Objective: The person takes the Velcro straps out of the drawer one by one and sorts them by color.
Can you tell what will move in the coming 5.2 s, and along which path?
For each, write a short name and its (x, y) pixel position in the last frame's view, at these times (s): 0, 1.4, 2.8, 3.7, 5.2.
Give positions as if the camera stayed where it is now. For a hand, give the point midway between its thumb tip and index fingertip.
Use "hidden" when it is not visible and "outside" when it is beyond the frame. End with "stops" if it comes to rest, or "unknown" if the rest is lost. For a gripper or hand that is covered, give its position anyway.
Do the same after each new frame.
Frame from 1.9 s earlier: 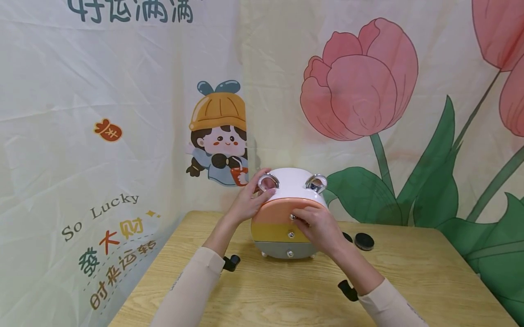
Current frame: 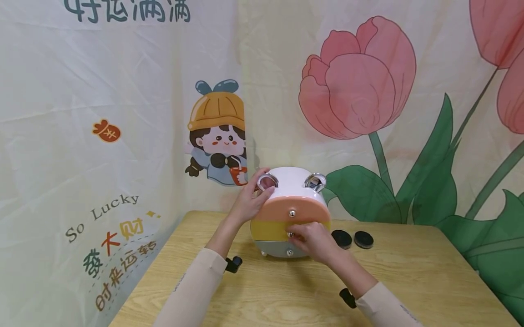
yellow middle drawer: (284, 232) (284, 233) (288, 242) (290, 248) (293, 256)
right hand: (273, 236) (274, 240) (273, 253) (274, 263) (275, 274)

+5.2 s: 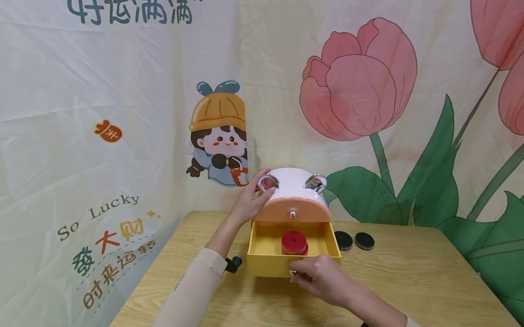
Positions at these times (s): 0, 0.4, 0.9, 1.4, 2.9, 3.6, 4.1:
right hand: (276, 275) (271, 264) (274, 241) stops

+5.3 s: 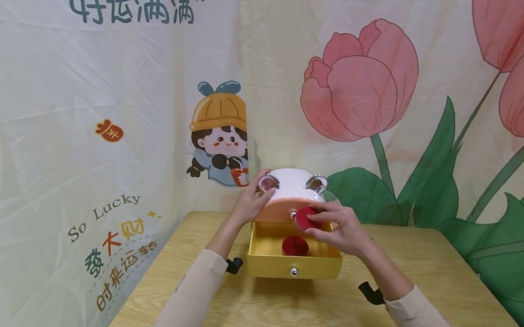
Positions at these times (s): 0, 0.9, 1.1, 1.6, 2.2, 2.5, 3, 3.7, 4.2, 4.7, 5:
red Velcro strap roll: (307, 218) (331, 208) (337, 209) (347, 216) (354, 230) (356, 234) (360, 242) (365, 252) (368, 256) stops
right hand: (292, 224) (315, 212) (320, 213) (329, 218) (335, 230) (337, 234) (341, 243) (346, 254) (349, 259) stops

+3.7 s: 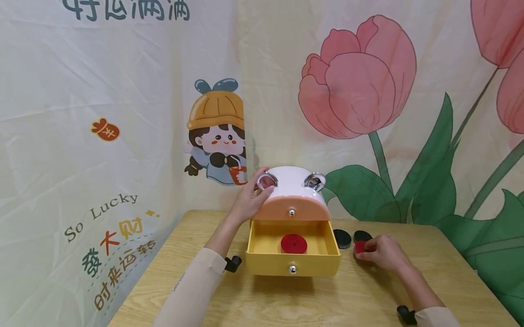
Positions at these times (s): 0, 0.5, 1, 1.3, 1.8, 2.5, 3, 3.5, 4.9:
red Velcro strap roll: (363, 249) (367, 254) (368, 256) (368, 257) (368, 257) (373, 260) stops
right hand: (344, 251) (347, 256) (349, 258) (350, 258) (352, 258) (344, 232) (333, 224) (323, 222) (303, 226)

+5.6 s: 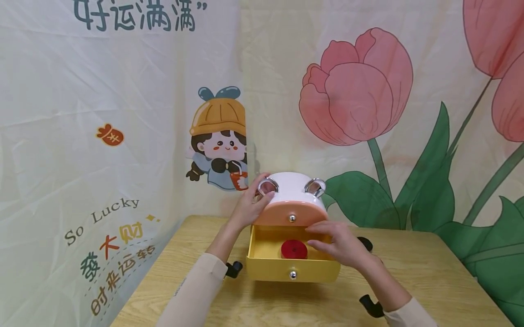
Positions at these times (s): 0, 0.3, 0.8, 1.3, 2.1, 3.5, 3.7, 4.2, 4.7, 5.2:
red Velcro strap roll: (294, 250) (294, 250) (294, 250) (292, 249) (292, 249) (293, 242) (293, 239) (295, 237) (298, 235) (307, 227)
right hand: (292, 236) (287, 239) (280, 242) (278, 245) (276, 252) (277, 246) (279, 242) (280, 240) (284, 239) (293, 232)

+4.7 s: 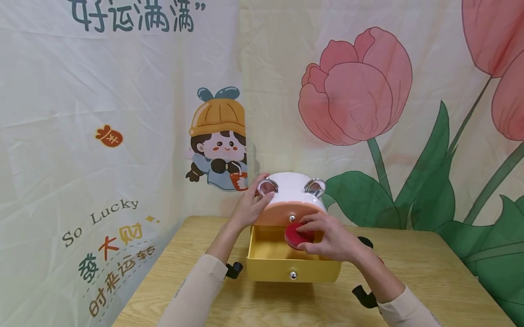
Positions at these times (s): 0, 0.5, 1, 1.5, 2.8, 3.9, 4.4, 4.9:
red Velcro strap roll: (298, 235) (307, 227) (322, 222) (329, 222) (346, 222) (347, 235) (345, 243) (345, 251)
right hand: (284, 239) (293, 232) (307, 226) (313, 224) (329, 223) (330, 234) (327, 245) (326, 253)

